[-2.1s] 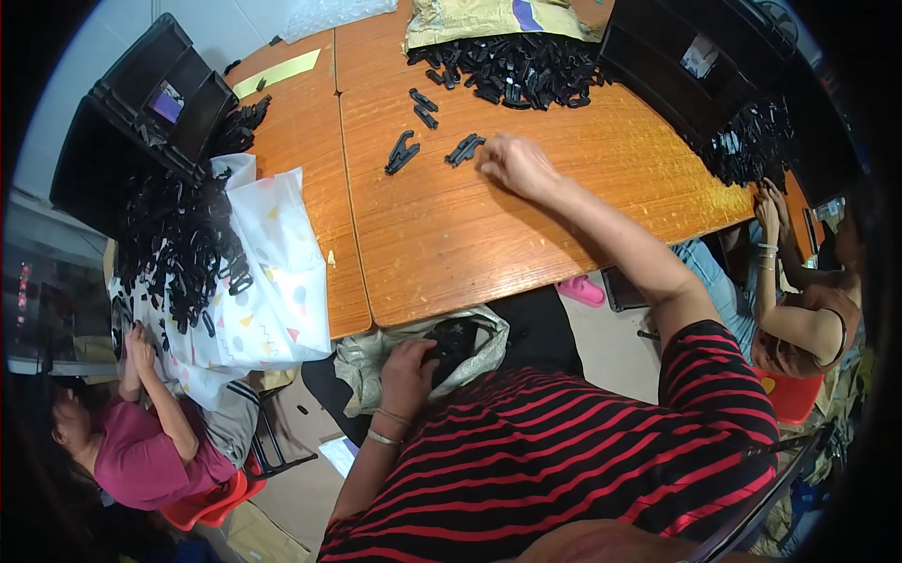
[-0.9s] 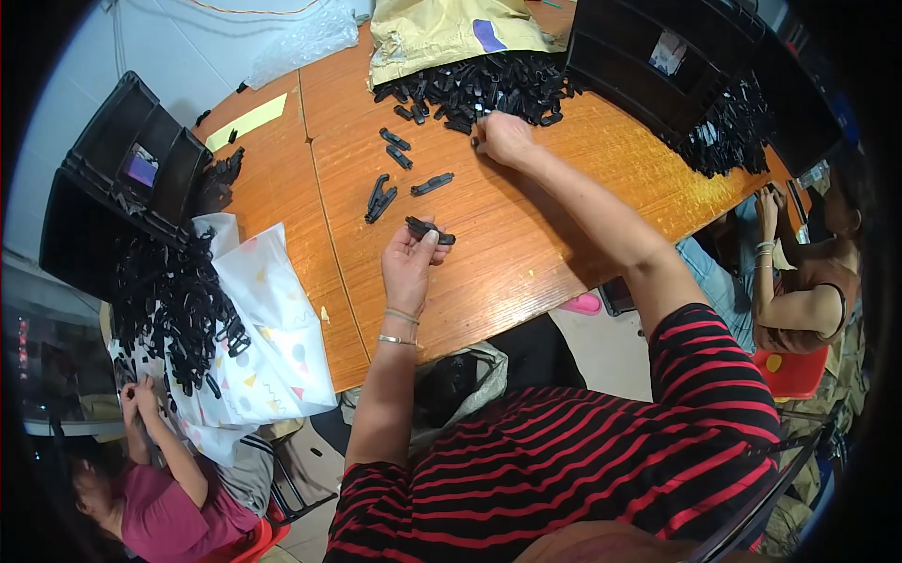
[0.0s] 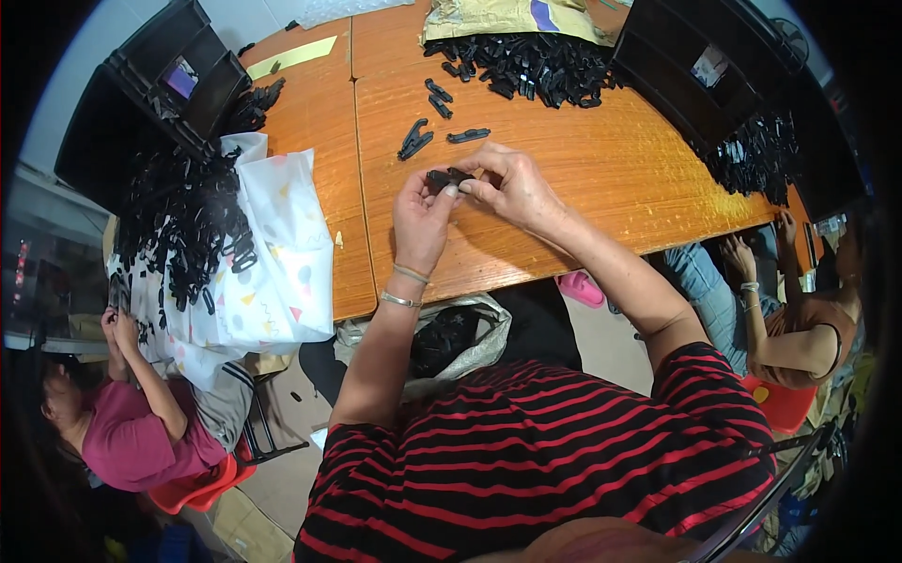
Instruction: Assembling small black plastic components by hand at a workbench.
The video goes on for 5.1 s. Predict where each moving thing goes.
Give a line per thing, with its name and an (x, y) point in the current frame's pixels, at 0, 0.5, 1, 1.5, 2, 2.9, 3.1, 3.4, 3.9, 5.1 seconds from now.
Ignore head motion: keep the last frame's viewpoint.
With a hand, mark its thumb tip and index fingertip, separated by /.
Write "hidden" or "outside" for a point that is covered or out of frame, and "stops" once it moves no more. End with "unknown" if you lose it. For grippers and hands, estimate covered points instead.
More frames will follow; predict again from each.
long black plastic clip body: (444, 182) (449, 190) (432, 246) hidden hidden hidden hidden hidden hidden hidden
long black plastic clip body: (416, 145) (416, 145) (416, 145) (416, 145) (423, 139) (445, 187) (450, 183) (450, 180) (458, 183) (450, 184)
short black plastic clip lever: (458, 175) (455, 187) (445, 249) hidden hidden hidden hidden hidden hidden hidden
short black plastic clip lever: hidden hidden hidden hidden hidden (501, 126) (498, 127) (468, 156) (471, 179) (462, 184)
left hand: (453, 184)/(448, 169) (459, 194)/(454, 178) (442, 243)/(442, 238) (439, 295)/(439, 283) (418, 153)/(409, 143) (447, 181)/(439, 180) (446, 180)/(442, 178) (453, 182)/(442, 171) (461, 187)/(446, 165) (460, 192)/(447, 170)
right hand: (466, 184)/(458, 167) (462, 203)/(465, 175) (451, 267)/(457, 240) (500, 106)/(503, 96) (504, 115)/(504, 106) (504, 135)/(505, 126) (502, 135)/(508, 124) (474, 163)/(480, 152) (476, 191)/(477, 179) (467, 197)/(471, 181)

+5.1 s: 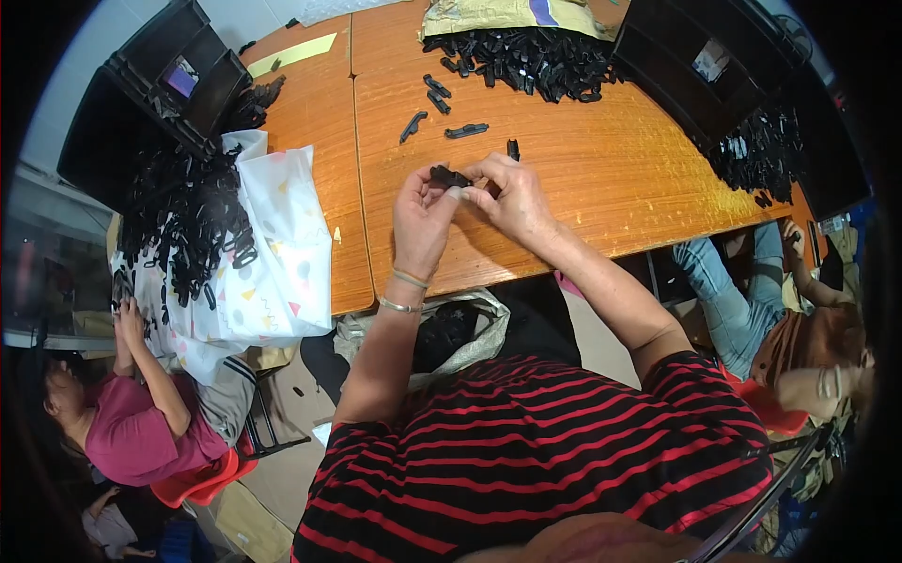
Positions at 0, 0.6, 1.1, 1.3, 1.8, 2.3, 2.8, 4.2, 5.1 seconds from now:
long black plastic clip body: (447, 179) (442, 183) (449, 178) (445, 188) (428, 219) hidden hidden hidden hidden
long black plastic clip body: (467, 131) (467, 131) (467, 131) (467, 131) (467, 131) (467, 131) (472, 136) (464, 172) (463, 175)
short black plastic clip lever: (459, 179) (460, 181) (458, 179) (453, 184) (434, 218) hidden hidden hidden hidden
short black plastic clip lever: (513, 149) (513, 149) (513, 149) (513, 149) (513, 149) (515, 148) (521, 162) (482, 172) (471, 173)
left hand: (458, 187)/(444, 165) (452, 188)/(439, 170) (466, 189)/(446, 166) (463, 192)/(446, 171) (443, 226)/(440, 214) (447, 296)/(444, 284) (468, 141)/(464, 127) (472, 180)/(465, 162) (479, 181)/(468, 160)
right hand: (464, 192)/(468, 176) (468, 191)/(470, 175) (466, 187)/(470, 164) (455, 202)/(465, 176) (448, 247)/(447, 221) (508, 157)/(520, 145) (526, 168)/(529, 162) (483, 184)/(485, 169) (472, 190)/(483, 154)

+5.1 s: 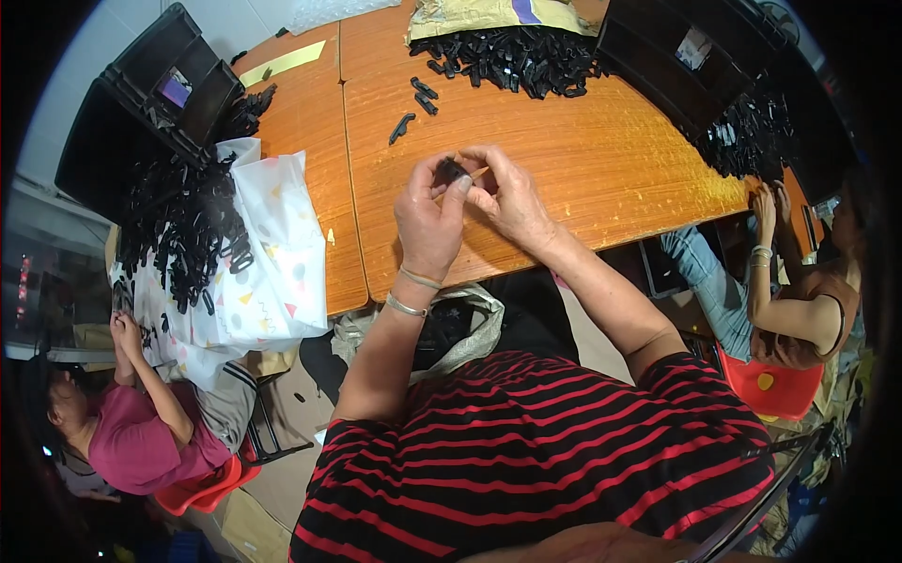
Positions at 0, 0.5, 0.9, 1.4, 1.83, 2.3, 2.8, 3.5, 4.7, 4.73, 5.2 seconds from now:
long black plastic clip body: (402, 128) (402, 128) (402, 128) (402, 128) (418, 135) (423, 167) (412, 173) (414, 181) hidden hidden hidden
short black plastic clip lever: hidden hidden hidden hidden (459, 110) (445, 150) (431, 162) (426, 175) hidden hidden hidden
left hand: (467, 178)/(455, 158) (459, 184)/(451, 176) (451, 301)/(445, 295) (401, 158)/(395, 145) (414, 142)/(406, 136) (423, 165)/(427, 156) (421, 173)/(418, 158) (428, 182)/(418, 161) (420, 171)/(422, 164) (419, 153)/(423, 146) (418, 119)/(419, 111)
right hand: (461, 187)/(470, 152) (455, 195)/(465, 171) (465, 225)/(459, 210) (480, 79)/(476, 77) (461, 117)/(463, 109) (444, 158)/(439, 144) (437, 167)/(432, 149) (434, 185)/(433, 157) (475, 81)/(476, 76) (475, 78)/(475, 74) (466, 92)/(466, 83)

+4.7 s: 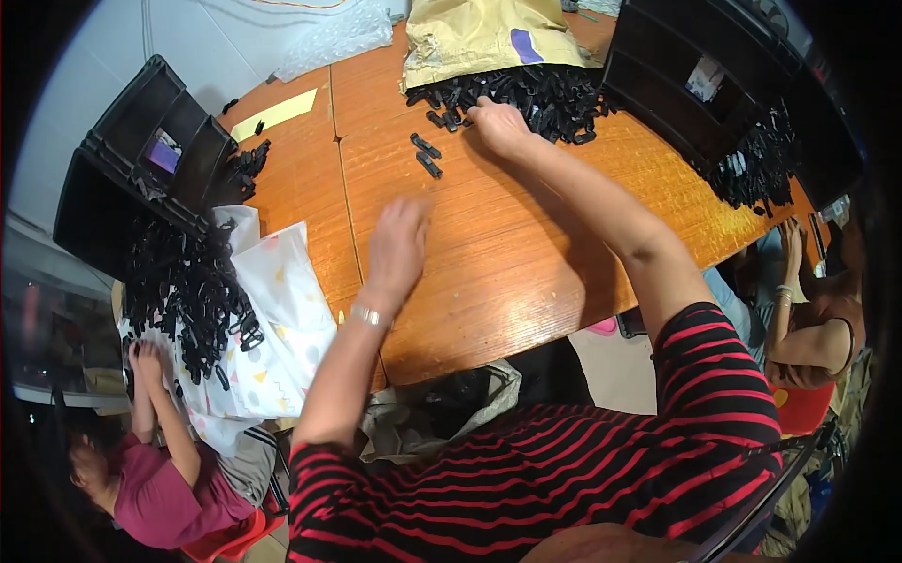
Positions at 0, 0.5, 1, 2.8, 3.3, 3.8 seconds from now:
long black plastic clip body: (428, 165) (431, 175) (418, 234) (420, 267) (421, 275) hidden
short black plastic clip lever: hidden (467, 141) (444, 215) (436, 258) (429, 265) hidden
left hand: (425, 221)/(429, 212) (421, 177)/(421, 169) (436, 235)/(430, 221) (436, 270)/(420, 247) (439, 277)/(434, 262) (458, 403)/(452, 389)
right hand: (477, 125)/(476, 121) (469, 143)/(469, 133) (451, 220)/(436, 201) (444, 269)/(436, 239) (437, 285)/(447, 259) (437, 173)/(449, 167)

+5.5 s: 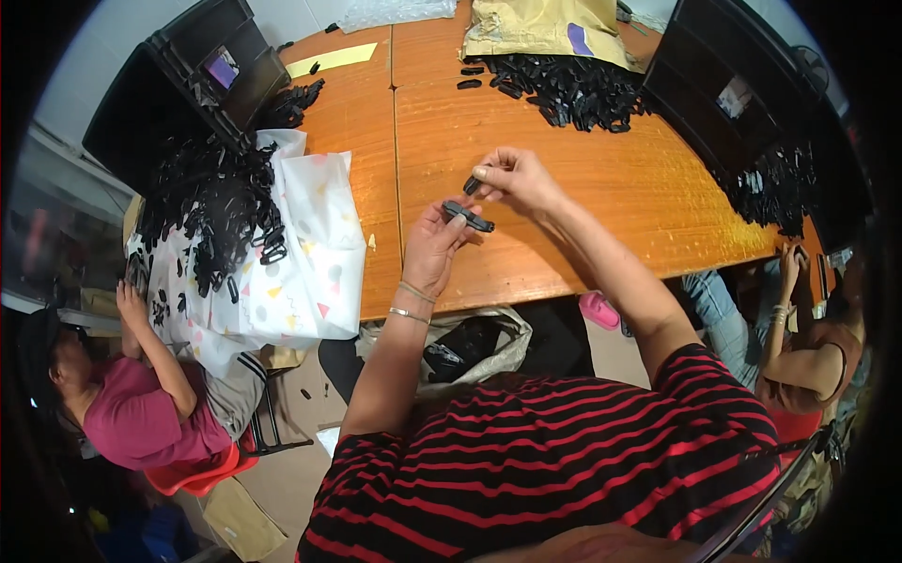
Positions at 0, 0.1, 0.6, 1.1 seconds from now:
long black plastic clip body: (468, 217) (473, 222) (469, 235) (458, 237)
short black plastic clip lever: (474, 183) (474, 194) (488, 208) (472, 224)
right hand: (474, 168)/(479, 172) (477, 182)/(482, 186) (487, 224)/(487, 211) (480, 234)/(470, 213)

